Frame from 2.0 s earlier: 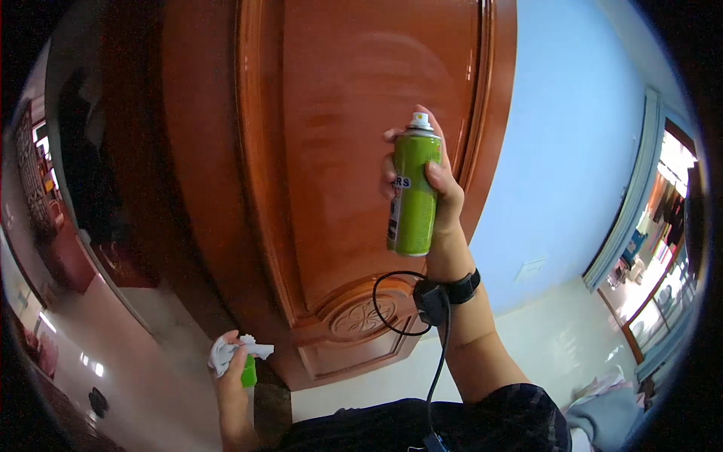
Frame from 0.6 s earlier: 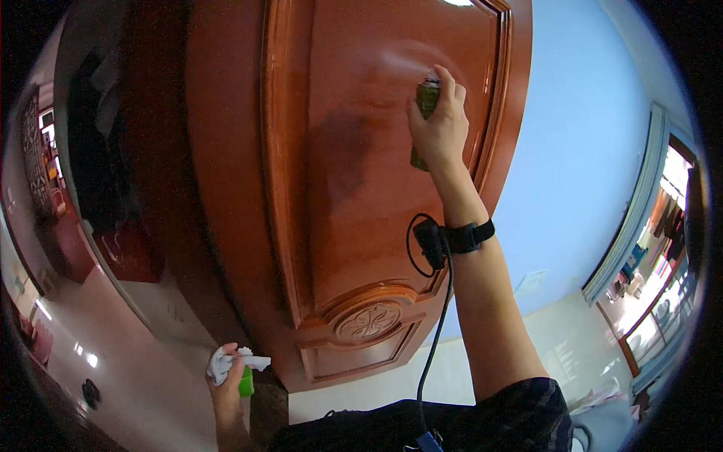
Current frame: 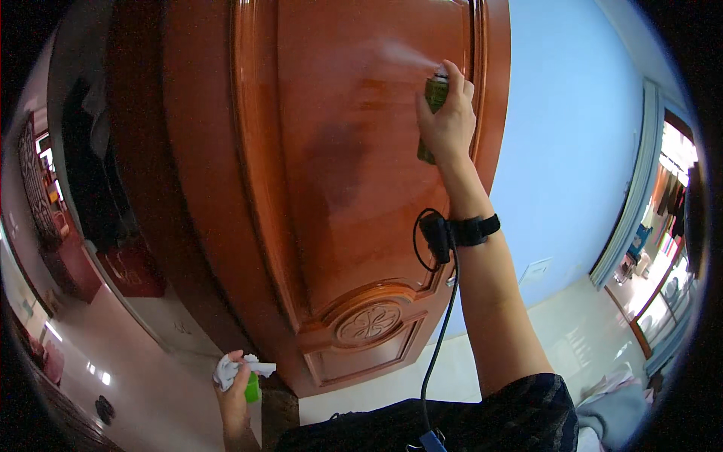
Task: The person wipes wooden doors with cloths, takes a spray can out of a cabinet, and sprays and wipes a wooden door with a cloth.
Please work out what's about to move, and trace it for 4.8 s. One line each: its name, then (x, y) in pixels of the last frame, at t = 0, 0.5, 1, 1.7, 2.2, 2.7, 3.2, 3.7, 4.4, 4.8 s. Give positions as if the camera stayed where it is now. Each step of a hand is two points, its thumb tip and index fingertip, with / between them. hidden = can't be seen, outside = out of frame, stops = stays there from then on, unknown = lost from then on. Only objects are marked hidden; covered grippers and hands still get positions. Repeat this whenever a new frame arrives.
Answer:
green spray can: (433, 114) (461, 131) (472, 158) (434, 139) (401, 117) (450, 113) (411, 207) (431, 134) (439, 178) (405, 154)
white cloth: (238, 368) (245, 372) (249, 374) (243, 376) (242, 373) (242, 369) (246, 363) (243, 368) (250, 361) (254, 365)
green spray can cap: (252, 389) (260, 392) (263, 395) (258, 398) (256, 392) (254, 389) (258, 385) (255, 388) (263, 382) (268, 385)
left hand: (246, 364)/(239, 352) (252, 365)/(247, 354) (256, 368)/(250, 357) (250, 371)/(243, 359) (250, 368)/(244, 355) (248, 363)/(243, 351) (254, 359)/(251, 349) (249, 363)/(244, 352) (257, 356)/(253, 346) (262, 359)/(257, 348)
right hand: (422, 90)/(447, 61) (454, 110)/(479, 86) (466, 136)/(490, 116) (424, 118)/(447, 89) (394, 94)/(416, 62) (442, 89)/(463, 68) (406, 192)/(420, 164) (420, 115)/(441, 89) (433, 158)/(449, 133) (399, 135)/(417, 106)

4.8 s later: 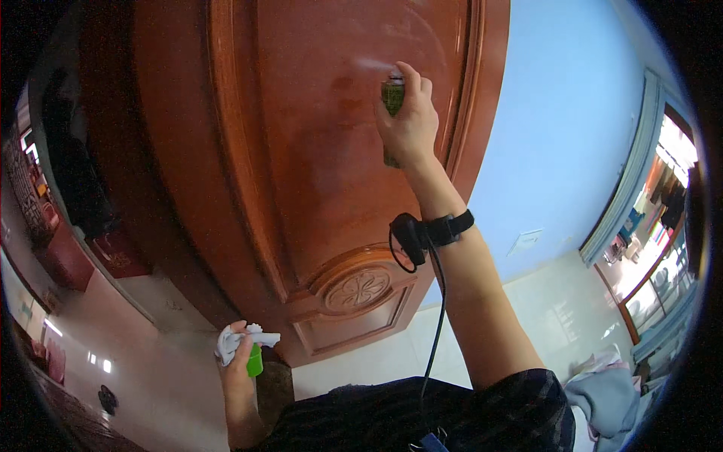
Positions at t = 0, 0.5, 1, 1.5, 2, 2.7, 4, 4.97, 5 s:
green spray can: (392, 113) (427, 110) (427, 111) (426, 82) (381, 147) (422, 141) (391, 301) (473, 292) (467, 296)
white cloth: (239, 341) (231, 342) (235, 340) (230, 349) (232, 346) (230, 340) (301, 289) (449, 262) (440, 262)
green spray can cap: (254, 362) (246, 363) (250, 361) (246, 369) (247, 366) (244, 362) (311, 315) (421, 302) (425, 307)
left hand: (247, 335)/(242, 323) (238, 337)/(232, 324) (243, 335)/(238, 322) (236, 342)/(229, 330) (237, 339)/(233, 326) (236, 335)/(231, 322) (303, 278)/(318, 267) (421, 274)/(414, 254) (431, 280)/(422, 256)
right hand: (387, 94)/(406, 63) (414, 88)/(441, 64) (420, 88)/(448, 65) (416, 57)/(443, 38) (371, 133)/(389, 99) (410, 121)/(435, 94) (378, 302)/(369, 255) (482, 276)/(462, 255) (477, 280)/(457, 257)

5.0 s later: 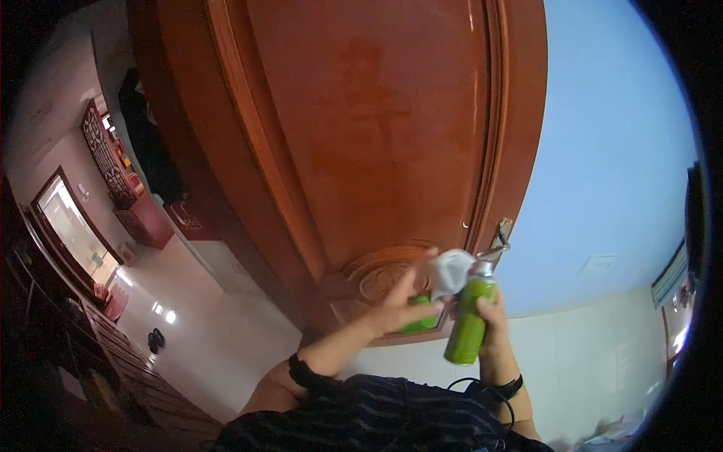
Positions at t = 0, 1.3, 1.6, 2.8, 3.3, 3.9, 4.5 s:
green spray can: (471, 316) (515, 302) (514, 305) (537, 292) (536, 291) (536, 286) (532, 286)
white cloth: (451, 271) (286, 64) (298, 40) (358, 5) (436, 46) outside (431, 42)
green spray can cap: (419, 314) (497, 287) (498, 290) (521, 280) (519, 278) (518, 274) (514, 274)
left hand: (431, 288)/(433, 261) (280, 51)/(263, 42) (298, 42)/(292, 30) (355, 5)/(356, 2) (423, 30)/(431, 31) outside (415, 30)/(425, 29)
right hand: (482, 301)/(478, 270) (537, 283)/(528, 263) (536, 288)/(530, 268) (553, 273)/(546, 258) (553, 272)/(547, 257) (551, 267)/(546, 251) (548, 266)/(543, 250)

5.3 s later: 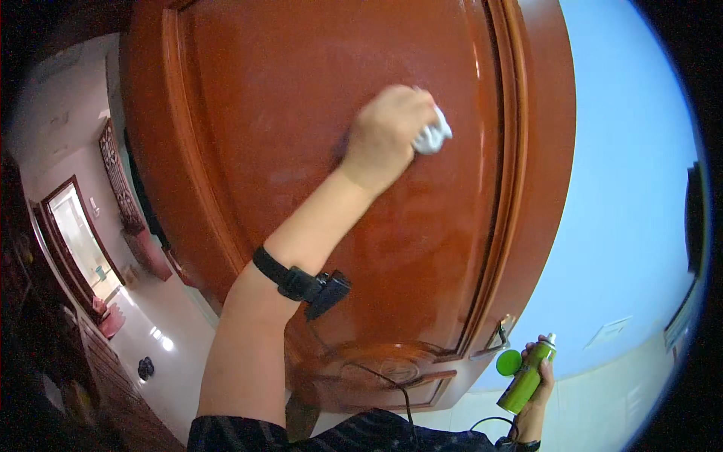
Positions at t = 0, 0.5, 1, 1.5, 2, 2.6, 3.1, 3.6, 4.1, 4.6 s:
white cloth: (429, 130) (426, 103) (446, 218) (451, 233) (453, 201) (463, 163) (449, 219) (464, 215) (400, 151) (425, 189)
left hand: (425, 124)/(435, 121) (408, 95)/(420, 73) (439, 202)/(444, 197) (448, 216)/(455, 212) (443, 185)/(451, 183) (463, 151)/(467, 148) (440, 204)/(447, 201) (456, 204)/(471, 200) (393, 149)/(404, 139) (421, 174)/(425, 172)
right hand: (547, 358)/(544, 335) (545, 364)/(544, 344) (543, 363)/(542, 341) (543, 360)/(541, 341) (544, 366)/(544, 349) (541, 369)/(541, 352) (539, 369)/(541, 351) (539, 365)/(540, 348) (541, 368)/(544, 351) (542, 364)/(544, 344)

